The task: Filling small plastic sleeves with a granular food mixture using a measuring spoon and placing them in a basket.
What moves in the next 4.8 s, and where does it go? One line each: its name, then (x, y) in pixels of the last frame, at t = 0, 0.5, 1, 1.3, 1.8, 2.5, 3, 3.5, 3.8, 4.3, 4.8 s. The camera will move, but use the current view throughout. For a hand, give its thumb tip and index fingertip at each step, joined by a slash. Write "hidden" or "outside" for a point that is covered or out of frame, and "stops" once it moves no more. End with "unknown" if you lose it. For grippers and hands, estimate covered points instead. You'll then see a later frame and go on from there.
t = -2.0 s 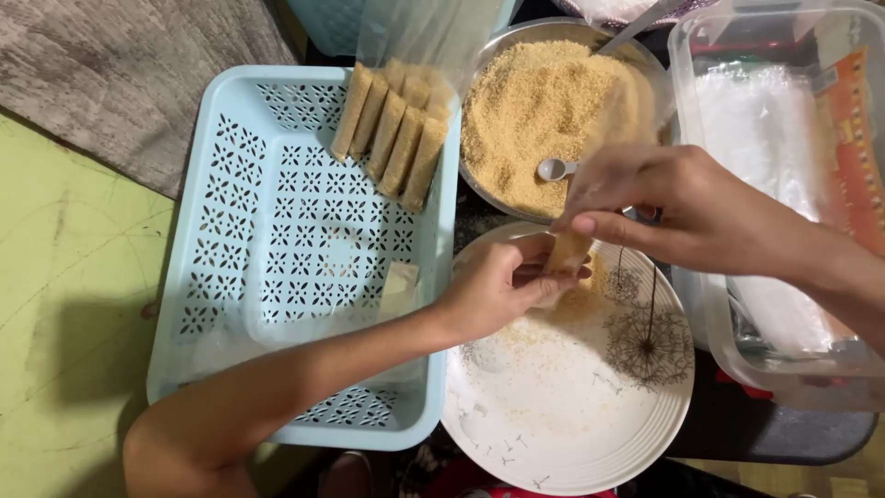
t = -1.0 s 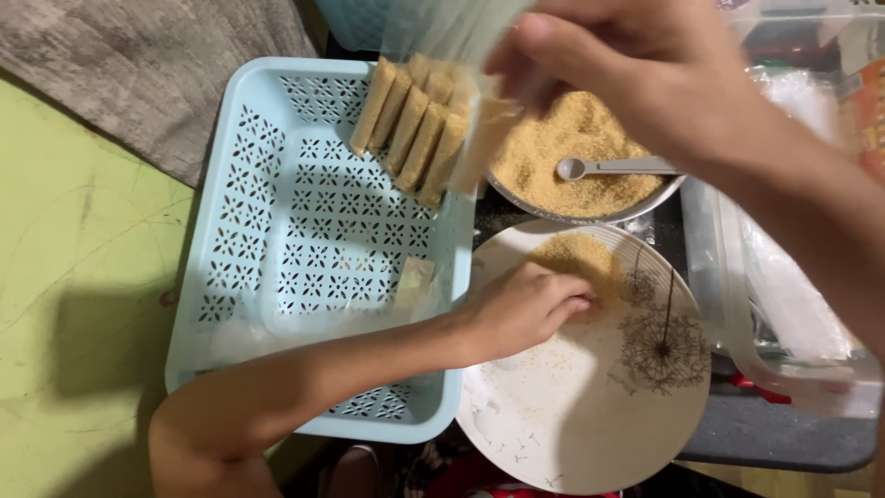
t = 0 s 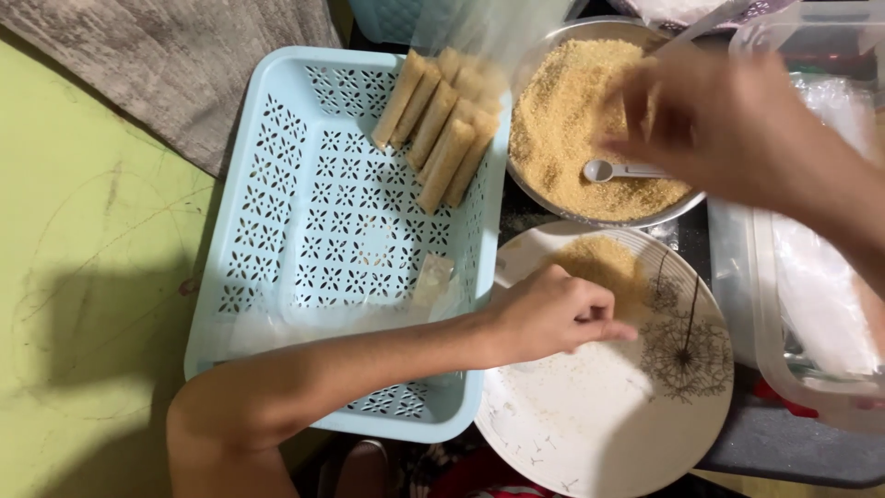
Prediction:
clear plastic sleeve: hidden hidden hidden hidden hidden hidden hidden hidden hidden (613, 269) (573, 240)
left hand: (632, 335)/(593, 339) (623, 319)/(609, 311) (610, 289)/(612, 282) (622, 303)/(602, 312) (579, 304)/(598, 308) (533, 280)/(534, 263) (531, 250)/(518, 240) (545, 222)/(545, 211) (566, 222)/(572, 211) (577, 283)/(585, 268) (524, 204)/(532, 192)
right hand: (604, 139)/(608, 111) (654, 254)/(650, 261) (588, 231)/(581, 223) (598, 248)/(585, 240) (588, 281)/(581, 273) (506, 243)/(522, 269) (449, 214)/(452, 225) (444, 299)/(433, 300) (426, 304)/(424, 306) (670, 269)/(636, 245) (685, 319)/(672, 310)

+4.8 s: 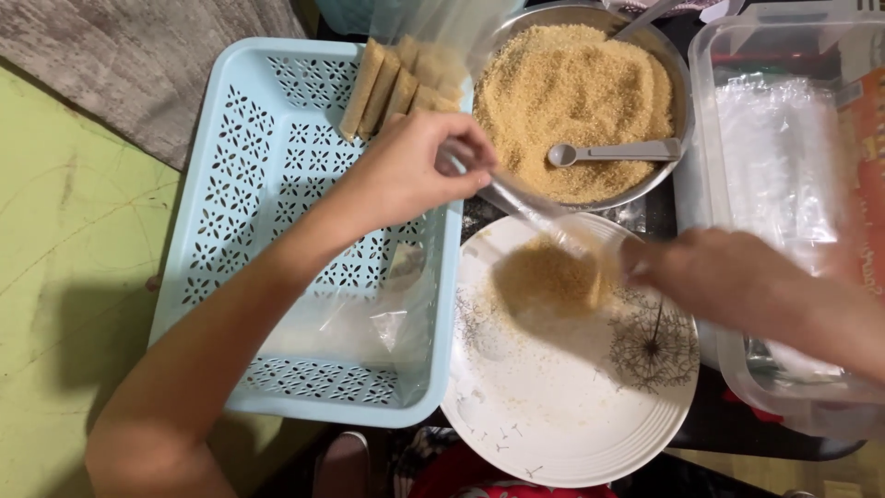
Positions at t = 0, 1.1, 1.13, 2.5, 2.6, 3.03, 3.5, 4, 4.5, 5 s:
clear plastic sleeve: (539, 220) (544, 327) stops
small gray measuring spoon: (614, 152) (614, 152) (614, 152) (587, 151) (579, 131) (534, 113) (650, 87) (615, 138) (617, 167) (631, 161)
left hand: (486, 184)/(493, 172) (571, 270)/(570, 234) (571, 270)/(569, 234) (566, 284)/(566, 263) (565, 282)/(568, 264) (559, 278)/(567, 262) (559, 271)/(562, 268) (567, 288)/(566, 275) stops
right hand: (652, 296)/(641, 289) (585, 265)/(577, 228) (584, 267)/(575, 230) (600, 140)/(611, 138) (602, 121)/(596, 115) (578, 99)/(515, 112) (663, 73)/(619, 78) (644, 120)/(639, 132) (616, 170)/(608, 155) (632, 169)/(620, 148)

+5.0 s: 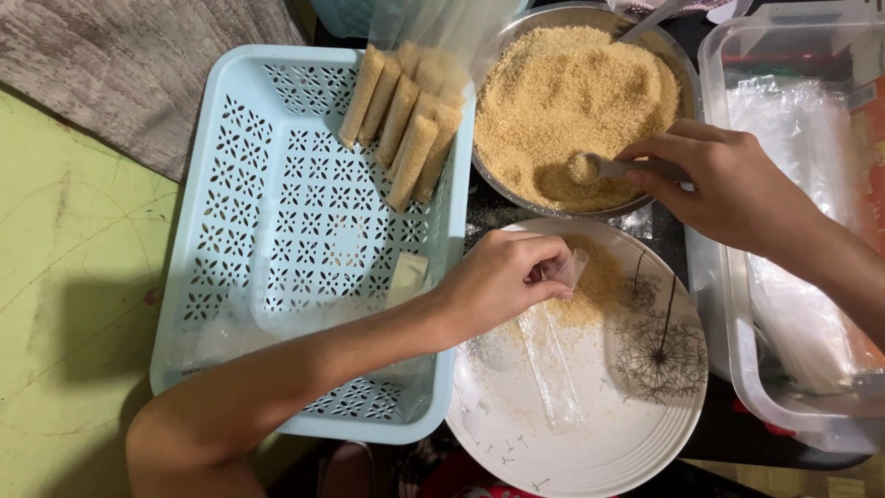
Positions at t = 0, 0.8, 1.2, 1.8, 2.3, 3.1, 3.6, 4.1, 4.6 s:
small gray measuring spoon: (633, 169) (651, 173) (661, 214) (643, 227) (641, 228) (588, 262) (611, 178) (666, 186) (652, 225)
left hand: (571, 297)/(569, 283) (572, 294)/(567, 274) (570, 297)/(569, 270) (557, 284)/(568, 271) (571, 289)/(561, 277) (580, 272)/(563, 293) (570, 301)/(567, 280) (571, 300)/(568, 277) (550, 283)/(569, 270)
right hand: (635, 178)/(623, 156) (642, 188)/(634, 163) (656, 228)/(644, 195) (639, 234)/(636, 217) (642, 236)/(636, 224) (606, 269)/(585, 261) (605, 183)/(592, 165) (657, 197)/(644, 179) (650, 233)/(644, 215)

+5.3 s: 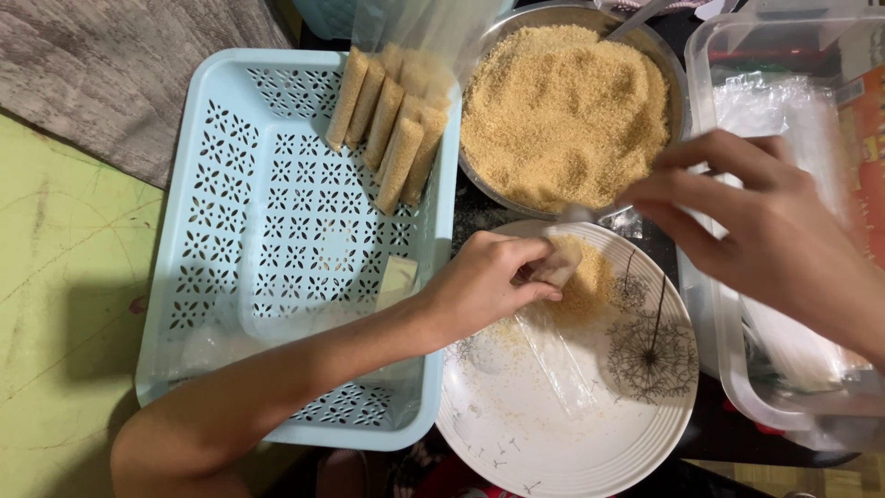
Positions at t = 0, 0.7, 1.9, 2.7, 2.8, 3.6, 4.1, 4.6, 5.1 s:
small gray measuring spoon: (629, 203) (614, 169) (634, 234) (638, 160) (642, 150) (652, 201) (636, 231) (628, 234) (632, 155)
left hand: (557, 301)/(555, 279) (560, 302)/(560, 280) (559, 293)/(564, 275) (559, 298)/(557, 280) (558, 298)/(559, 277) (556, 293)/(564, 269) (544, 288)/(567, 261) (559, 290)/(561, 273) (559, 292)/(563, 271)
right hand: (645, 213)/(627, 198) (614, 181)/(604, 161) (644, 236)/(628, 219) (664, 153)/(637, 151) (668, 144)/(632, 138) (651, 204)/(634, 188) (643, 235)/(622, 217) (642, 232)/(624, 232) (646, 159)/(620, 144)

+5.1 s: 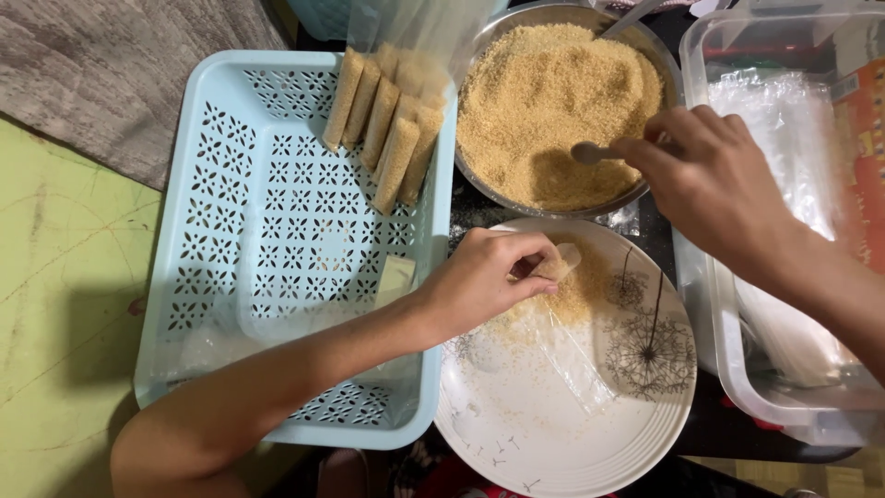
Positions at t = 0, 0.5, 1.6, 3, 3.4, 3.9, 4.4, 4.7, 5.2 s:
small gray measuring spoon: (629, 152) (617, 168) (628, 228) (652, 213) (641, 231) (638, 230) (629, 233) (624, 163) (592, 175)
right hand: (643, 157)/(616, 142) (608, 180)/(602, 159) (637, 231)/(618, 225) (664, 223)/(632, 191) (652, 238)/(631, 213) (658, 234)/(628, 219) (650, 238)/(633, 225) (640, 172)/(626, 154) (585, 179)/(583, 169)

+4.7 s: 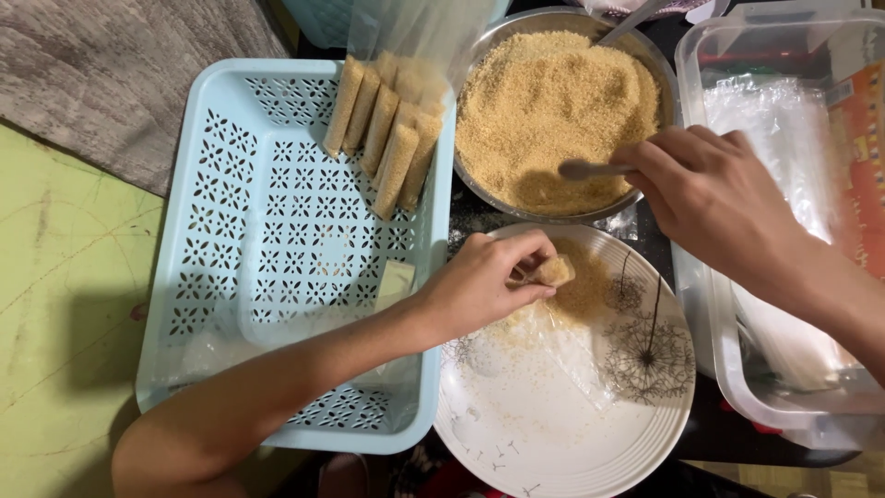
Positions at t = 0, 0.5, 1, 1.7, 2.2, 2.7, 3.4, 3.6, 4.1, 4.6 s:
clear plastic sleeve: (561, 331) (564, 330) (553, 292) (551, 294) (550, 294) (550, 289) (549, 287) (548, 288) (553, 282) (555, 279)
small gray measuring spoon: (619, 167) (588, 179) (642, 211) (627, 233) (603, 243) (593, 288) (577, 155) (584, 161) (649, 205) (632, 215)
left hand: (551, 294)/(554, 273) (553, 302)/(562, 273) (556, 299)/(564, 265) (553, 295)/(561, 264) (556, 288)/(565, 266) (565, 307)/(570, 286) (555, 301)/(561, 273) (557, 298)/(565, 274) (549, 299)/(567, 275) (559, 298)/(555, 284)
right hand: (636, 176)/(622, 158) (581, 183)/(579, 174) (649, 219)/(628, 196) (636, 236)/(621, 222) (635, 250)/(619, 240) (602, 294)/(580, 284) (582, 158)/(556, 144) (593, 174)/(578, 156) (652, 220)/(637, 187) (633, 221)/(622, 208)

